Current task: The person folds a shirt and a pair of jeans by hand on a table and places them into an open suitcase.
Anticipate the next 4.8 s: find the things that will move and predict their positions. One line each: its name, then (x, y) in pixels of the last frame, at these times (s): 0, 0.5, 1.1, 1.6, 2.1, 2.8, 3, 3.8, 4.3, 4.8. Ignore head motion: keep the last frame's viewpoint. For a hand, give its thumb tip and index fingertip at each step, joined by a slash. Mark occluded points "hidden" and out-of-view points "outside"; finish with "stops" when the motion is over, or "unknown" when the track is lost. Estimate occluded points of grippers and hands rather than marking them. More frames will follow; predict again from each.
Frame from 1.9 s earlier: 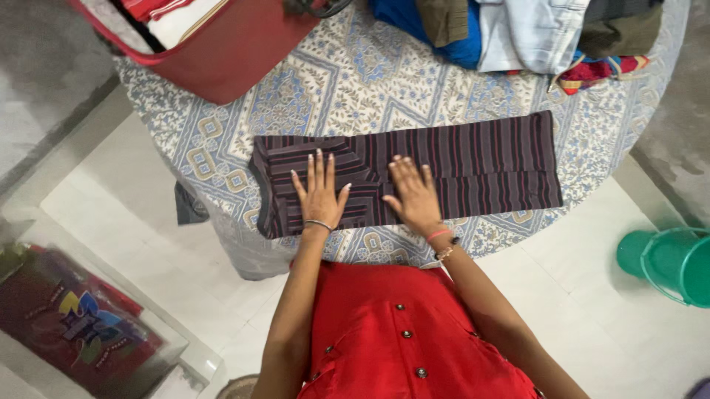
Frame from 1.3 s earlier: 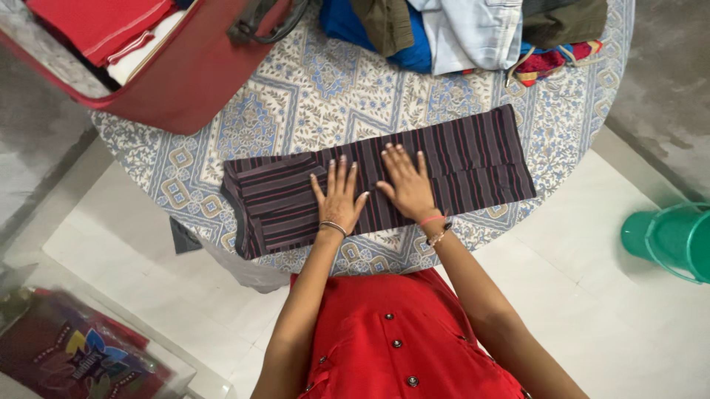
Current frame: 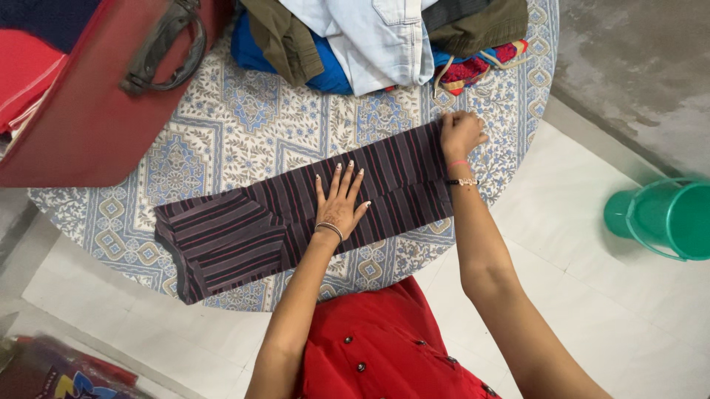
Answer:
dark striped T-shirt: (313, 211) (313, 211) (316, 209) (311, 217) (271, 234) (245, 239) stops
left hand: (369, 202)/(361, 170) (368, 202)/(358, 169) (384, 213)/(376, 176) (385, 202)/(374, 172) (290, 210)/(300, 183) (146, 262)/(181, 242) (196, 256)/(193, 241) (181, 246)/(174, 244) (189, 224)/(173, 208) (182, 221)/(172, 215)
right hand: (444, 113)/(451, 120) (451, 152)/(460, 159) (445, 158)/(454, 169) (424, 172)/(425, 148) (312, 219)/(311, 173) (172, 286)/(168, 230) (198, 283)/(189, 245) (297, 174)/(300, 174) (297, 175)/(301, 171) (299, 193)/(300, 183)

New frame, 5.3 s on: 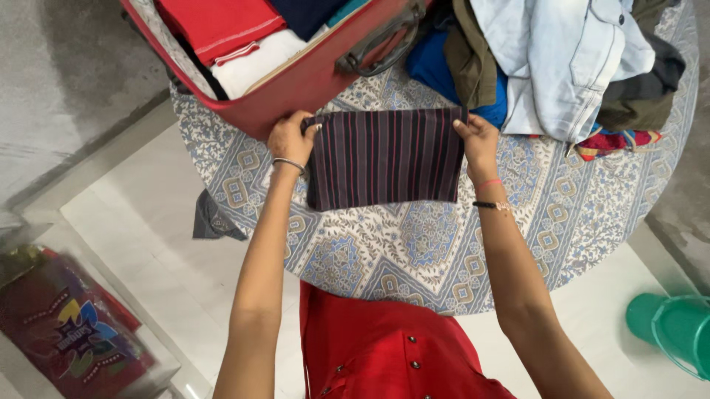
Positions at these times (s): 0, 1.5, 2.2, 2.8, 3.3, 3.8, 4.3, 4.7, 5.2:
dark striped T-shirt: (384, 157) (390, 150) (390, 150) (390, 150) (390, 150) (390, 155) (362, 160) (352, 167) (339, 168)
left hand: (316, 127)/(308, 118) (368, 143)/(356, 119) (363, 140)/(345, 116) (378, 156)/(363, 128) (365, 182)/(343, 153) (394, 154)/(389, 139) (363, 148)/(379, 141) (315, 156)/(337, 158) (313, 161)/(305, 158)
right hand: (455, 124)/(454, 117) (374, 152)/(375, 126) (369, 137)/(369, 113) (417, 143)/(433, 118) (444, 163)/(463, 140) (453, 146)/(454, 133) (391, 159)/(396, 124) (331, 181)/(334, 146) (347, 169)/(344, 146)

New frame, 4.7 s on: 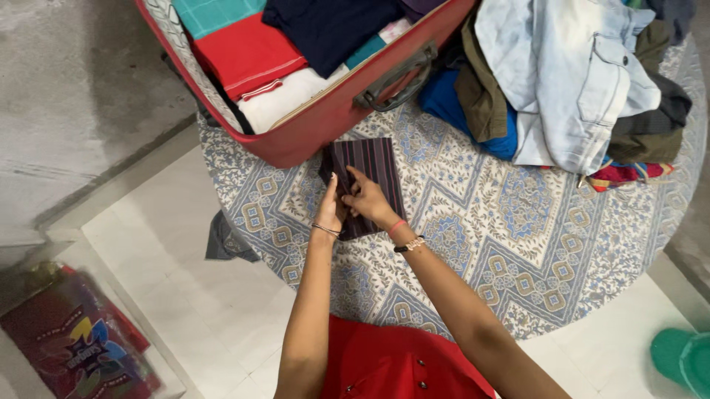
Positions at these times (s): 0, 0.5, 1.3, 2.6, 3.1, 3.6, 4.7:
dark striped T-shirt: (364, 186) (351, 188) (354, 191) (364, 188) (398, 177) (398, 185) (400, 187)
left hand: (329, 176)/(350, 178) (327, 180)/(318, 177) (353, 188)/(335, 164) (346, 228)/(334, 198) (339, 195)/(346, 188) (361, 210)/(353, 210) (353, 176)/(346, 177)
right hand: (343, 200)/(347, 167) (359, 188)/(357, 167) (354, 181)/(360, 155) (380, 181)/(377, 168) (403, 198)/(386, 182) (425, 216)/(442, 193) (447, 174)/(455, 171)

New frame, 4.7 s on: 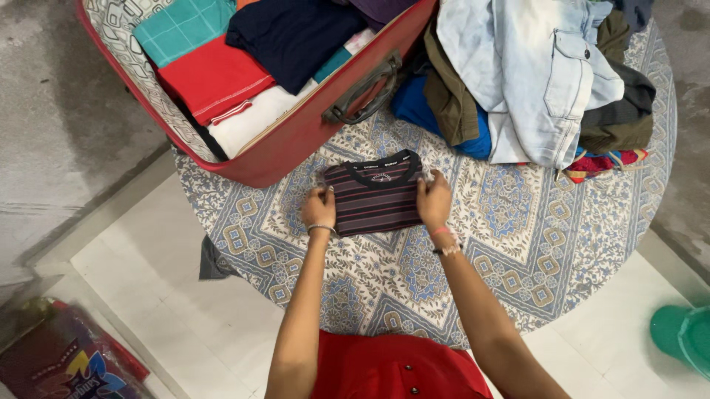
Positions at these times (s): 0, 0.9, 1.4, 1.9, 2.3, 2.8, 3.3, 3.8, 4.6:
dark striped T-shirt: (375, 196) (379, 180) outside outside outside stops
left hand: (330, 189)/(324, 190) (347, 181)/(339, 176) (288, 13)/outside outside outside outside (382, 27)/outside (486, 96)/(489, 49) (485, 80)/(463, 46)
right hand: (422, 179)/(429, 175) (428, 161)/(424, 155) outside outside outside outside (380, 34)/outside (481, 98)/(488, 56) (538, 71)/(572, 64)

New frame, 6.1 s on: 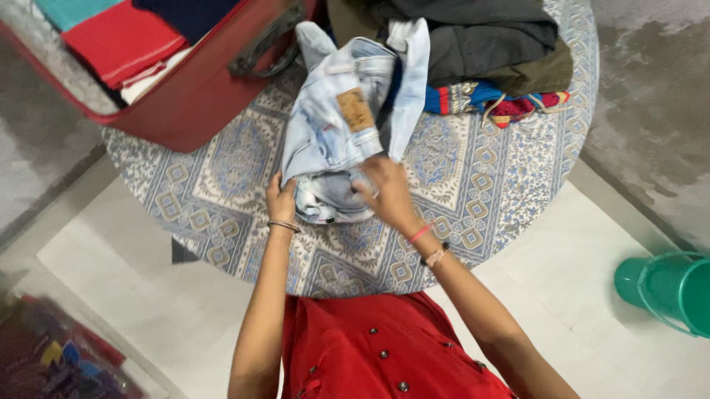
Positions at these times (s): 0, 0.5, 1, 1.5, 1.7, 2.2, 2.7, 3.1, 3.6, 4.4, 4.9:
light blue jeans: (346, 124) (332, 145) (353, 153) (344, 163) (311, 181) (313, 194) (319, 194) (307, 191) (316, 192) (348, 201) (343, 203)
left hand: (295, 178)/(285, 170) (319, 185)/(281, 145) (298, 185)/(289, 170) (268, 185)/(261, 178) (227, 228)/(217, 219) (205, 215)/(204, 217) (227, 213)/(211, 209) (174, 219)/(144, 206) (333, 227)/(336, 213) (391, 249)/(411, 235) (371, 235)/(375, 221)
right hand: (354, 187)/(359, 166) (353, 166)/(395, 131) (446, 184)/(454, 175) (369, 172)/(386, 152) (328, 188)/(321, 162) (324, 214)/(303, 201) (355, 225)/(334, 209) (327, 238)/(320, 210) (420, 135)/(442, 114) (530, 217)/(539, 213) (379, 141)/(386, 122)

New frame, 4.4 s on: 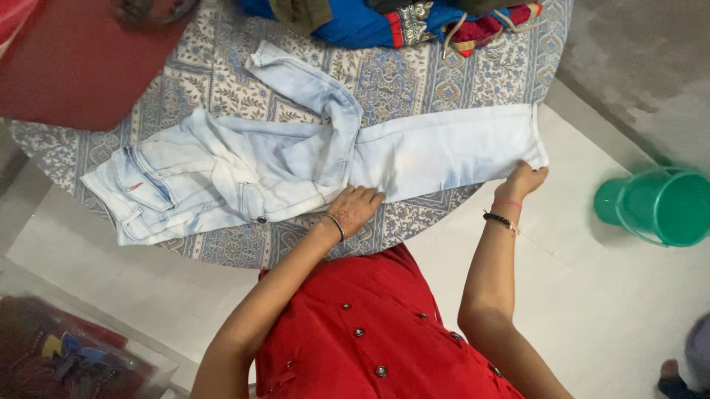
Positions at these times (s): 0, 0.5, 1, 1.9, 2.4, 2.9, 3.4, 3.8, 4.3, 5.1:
light blue jeans: (311, 166) (298, 168) (315, 154) (333, 164) (327, 157) (302, 167) (297, 169) (277, 166) (278, 165) (278, 160)
left hand: (360, 210)/(379, 191) (335, 198)/(337, 183) (349, 196)/(354, 189) (366, 194)/(381, 180) (293, 199)/(320, 169) (275, 216)/(258, 184) (179, 227)/(185, 197) (140, 225)/(142, 199) (150, 240)/(124, 237) (142, 204)/(116, 194)
right hand: (503, 153)/(512, 148) (326, 91)/(331, 67) (474, 125)/(487, 116) (531, 158)/(532, 150) (392, 190)/(394, 179) (365, 201)/(356, 192) (285, 218)/(263, 206) (281, 220)/(263, 206) (228, 134)/(218, 116) (217, 102)/(223, 99)

